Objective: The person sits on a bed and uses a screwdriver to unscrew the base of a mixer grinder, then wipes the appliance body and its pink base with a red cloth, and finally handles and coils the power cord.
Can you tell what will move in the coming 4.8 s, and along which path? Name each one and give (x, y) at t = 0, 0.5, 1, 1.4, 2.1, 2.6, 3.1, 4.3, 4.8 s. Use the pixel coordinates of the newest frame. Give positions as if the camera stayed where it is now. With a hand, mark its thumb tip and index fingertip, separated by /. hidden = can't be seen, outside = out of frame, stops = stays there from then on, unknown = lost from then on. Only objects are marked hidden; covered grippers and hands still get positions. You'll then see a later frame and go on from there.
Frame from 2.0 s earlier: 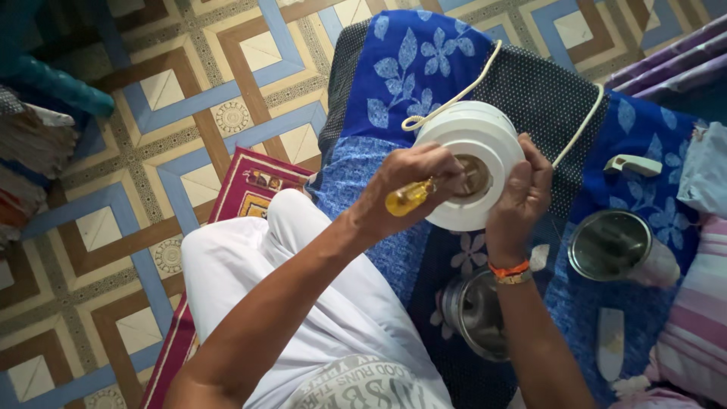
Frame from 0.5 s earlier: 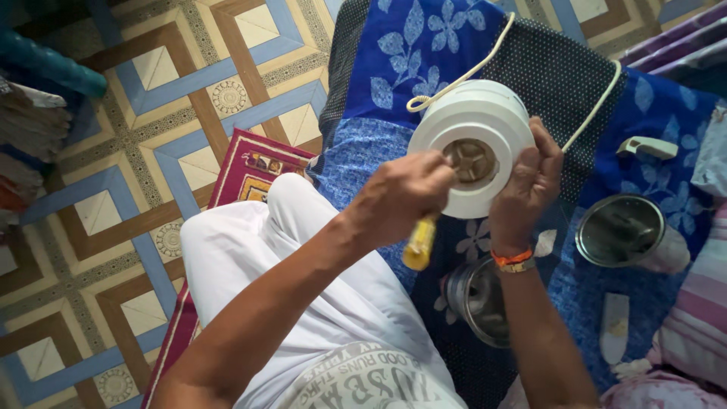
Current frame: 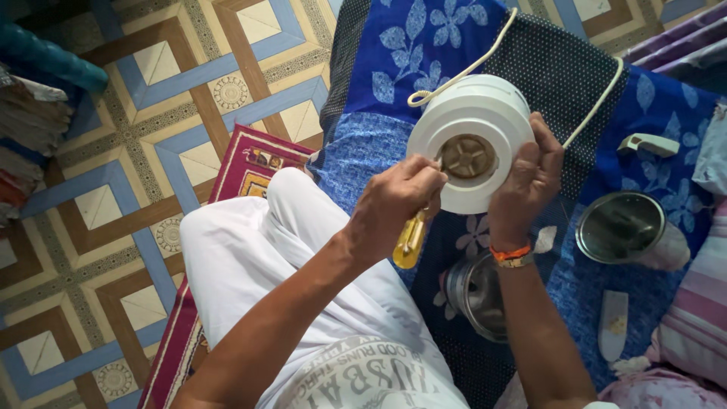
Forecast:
yellow-handled screwdriver: (416, 227) (432, 234) (409, 183) (395, 193) (329, 203) (330, 208) (284, 228) (175, 183) (225, 199)
white mixer grinder base with cord: (471, 141) (468, 143) (474, 141) (466, 141) (487, 134) (488, 111) stops
left hand: (435, 200)/(436, 185) (464, 208)/(461, 201) (449, 179)/(451, 172) (437, 182)/(436, 175) (354, 192)/(357, 187) (350, 199)/(355, 194) (301, 217)/(308, 210) (183, 167)/(189, 162) (235, 185)/(239, 181)
right hand: (530, 145)/(533, 124) (524, 153)/(527, 131) (531, 150)/(534, 127) (519, 155)/(521, 134) (557, 126)/(558, 115) (498, 173)/(492, 154) (385, 190)/(383, 184) (279, 65)/(291, 75) (302, 158)/(305, 125)

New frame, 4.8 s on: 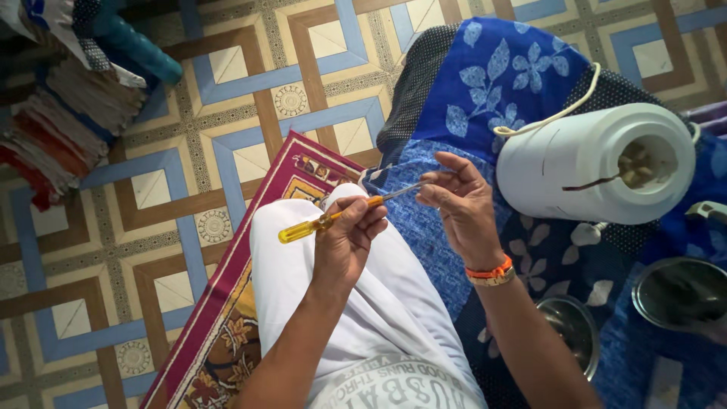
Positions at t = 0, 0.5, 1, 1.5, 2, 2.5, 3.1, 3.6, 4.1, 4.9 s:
yellow-handled screwdriver: (346, 214) (357, 205) (331, 207) (549, 227) (634, 182) (640, 183) (631, 163) (623, 204) (576, 171) (586, 258)
left hand: (359, 202)/(361, 199) (356, 198)/(364, 199) (348, 195)/(348, 188) (597, 204)/(609, 195) (673, 180)/(689, 165) (681, 183)/(694, 169) (669, 176)/(678, 161) (639, 186)/(652, 169) (611, 189)/(616, 184) (612, 242)/(624, 225)
right hand: (430, 187)/(435, 156) (446, 186)/(454, 156) (418, 133)/(417, 128) outside outside outside outside/(723, 145) outside/(720, 142) outside/(717, 150) (719, 173)/(704, 149)

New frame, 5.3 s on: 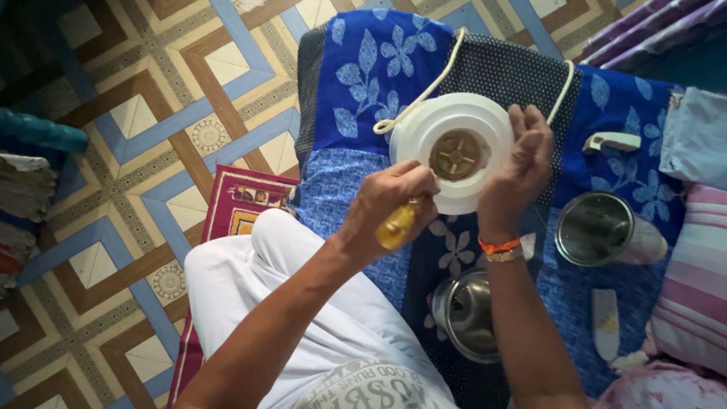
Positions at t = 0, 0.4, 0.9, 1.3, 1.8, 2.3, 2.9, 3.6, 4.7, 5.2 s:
yellow-handled screwdriver: (402, 220) (409, 197) (416, 197) (414, 209) (446, 127) (424, 183) (397, 197) (379, 251) (311, 289) (262, 352)
white mixer grinder base with cord: (452, 150) (448, 152) (448, 154) (449, 150) (455, 156) (450, 156) (437, 163) (440, 159) (452, 145) (452, 145)
left hand: (432, 205)/(427, 193) (444, 198)/(448, 186) (445, 206)/(456, 200) (438, 206)/(446, 206) (447, 146)/(447, 130) (421, 186)/(432, 160) (408, 204)/(412, 190) (393, 233)/(397, 218) (333, 270)/(329, 265) (284, 319)/(277, 315)
right hand: (537, 138)/(529, 109) (537, 144)/(528, 115) (535, 150)/(528, 118) (533, 149)/(526, 118) (525, 149)/(522, 117) (521, 143)/(521, 113) (494, 166)/(500, 131) (517, 143)/(518, 119) (379, 203)/(368, 185) (327, 178)/(350, 126)

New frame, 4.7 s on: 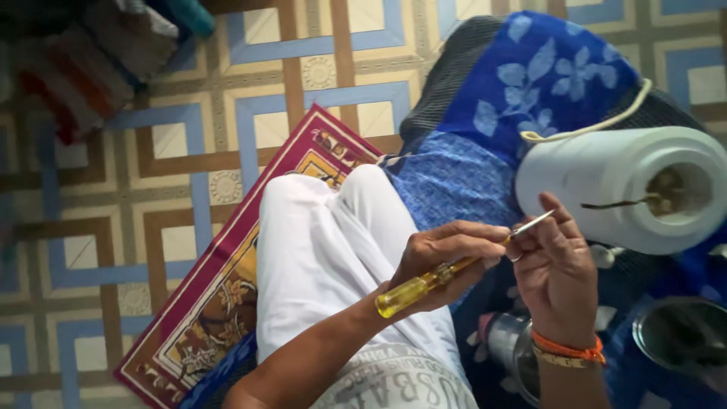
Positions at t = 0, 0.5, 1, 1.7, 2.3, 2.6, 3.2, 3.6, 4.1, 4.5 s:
yellow-handled screwdriver: (460, 266) (366, 301) (367, 298) (456, 277) (518, 244) (541, 237) (461, 241) (462, 243) (475, 275) (476, 285)
white mixer grinder base with cord: (622, 189) (622, 189) (622, 189) (608, 189) (608, 180) (607, 179) (604, 187) (601, 181) (608, 196) (602, 170)
left hand: (490, 258)/(495, 252) (401, 278)/(403, 272) (401, 281)/(402, 271) (487, 276)/(492, 256) (549, 242)/(550, 224) (578, 232)/(581, 216) (490, 233)/(493, 225) (495, 234)/(493, 231) (479, 278)/(493, 254) (483, 322)/(488, 266)
right hand: (553, 216)/(541, 194) (506, 168)/(561, 131) (460, 177)/(471, 186) (709, 142)/(703, 145) (708, 138)/(709, 139) (697, 143)/(705, 143) (709, 160)/(711, 155) (707, 143)/(710, 144) (663, 198)/(700, 158) (612, 170)/(647, 149)

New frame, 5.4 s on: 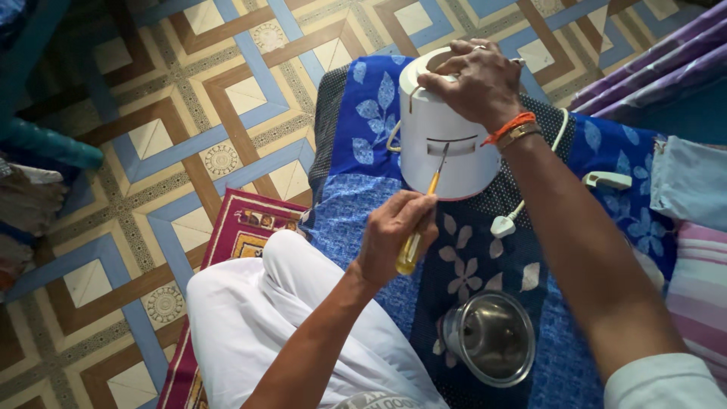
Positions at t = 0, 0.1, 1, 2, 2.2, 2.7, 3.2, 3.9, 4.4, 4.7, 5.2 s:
yellow-handled screwdriver: (421, 216) (423, 214) (404, 201) (432, 201) (407, 248) (397, 273) stops
white mixer grinder base with cord: (450, 131) (451, 131) (448, 131) (450, 134) (451, 142) (455, 170) stops
red cloth: hidden hidden hidden hidden hidden (219, 242) (219, 242) (253, 185) (206, 173) (171, 217) (158, 270)
left hand: (433, 220)/(433, 196) (438, 216)/(439, 192) (421, 198)/(420, 182) (442, 194)/(437, 182) (411, 258)/(416, 243) (356, 273)/(368, 256) (232, 242)/(226, 240) (269, 203)/(260, 200) (201, 185)/(210, 181) (190, 225)/(187, 203) (163, 246)/(188, 226)
right hand: (422, 80)/(437, 74) (422, 81)/(437, 75) (422, 81)/(439, 74) (431, 96)/(444, 85) (450, 123)/(459, 107) (439, 218)/(448, 194) (277, 221)/(283, 186) (295, 205)/(295, 190) (252, 208)/(243, 185) (239, 219)/(239, 214) (253, 271)/(258, 220)

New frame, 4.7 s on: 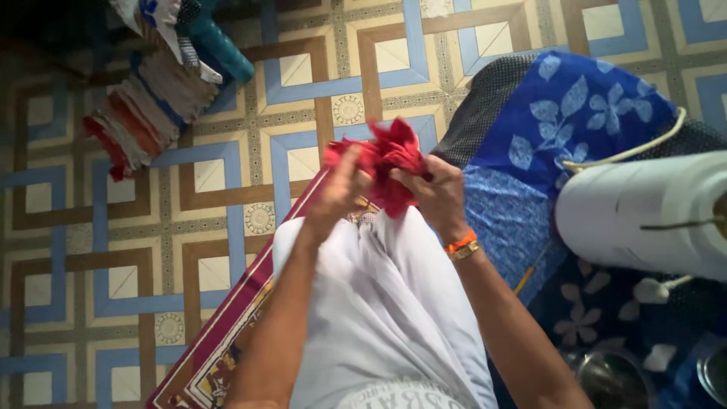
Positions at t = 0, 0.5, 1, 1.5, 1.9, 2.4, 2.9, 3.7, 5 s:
red cloth: (384, 161) (383, 212) (375, 238) (444, 247) (456, 256) (432, 294) (393, 222) (381, 237) (368, 326)
red cloth: hidden hidden hidden (172, 215) (328, 260) (329, 270) (329, 279) (329, 279) hidden
left hand: (366, 170)/(360, 147) (348, 182)/(374, 172) (327, 177)/(356, 182) (250, 225)/(237, 200) (292, 241)/(320, 220) (422, 256)/(432, 237) (330, 161)/(287, 134) (358, 214)/(392, 200) (359, 282)/(373, 263)
right hand: (401, 180)/(403, 176) (403, 236)/(434, 191) (380, 275)/(376, 252) (477, 219)/(490, 226) (477, 241)/(478, 229) (482, 229)/(476, 227) (492, 123)/(450, 102) (431, 175)/(405, 166) (407, 229)/(371, 216)

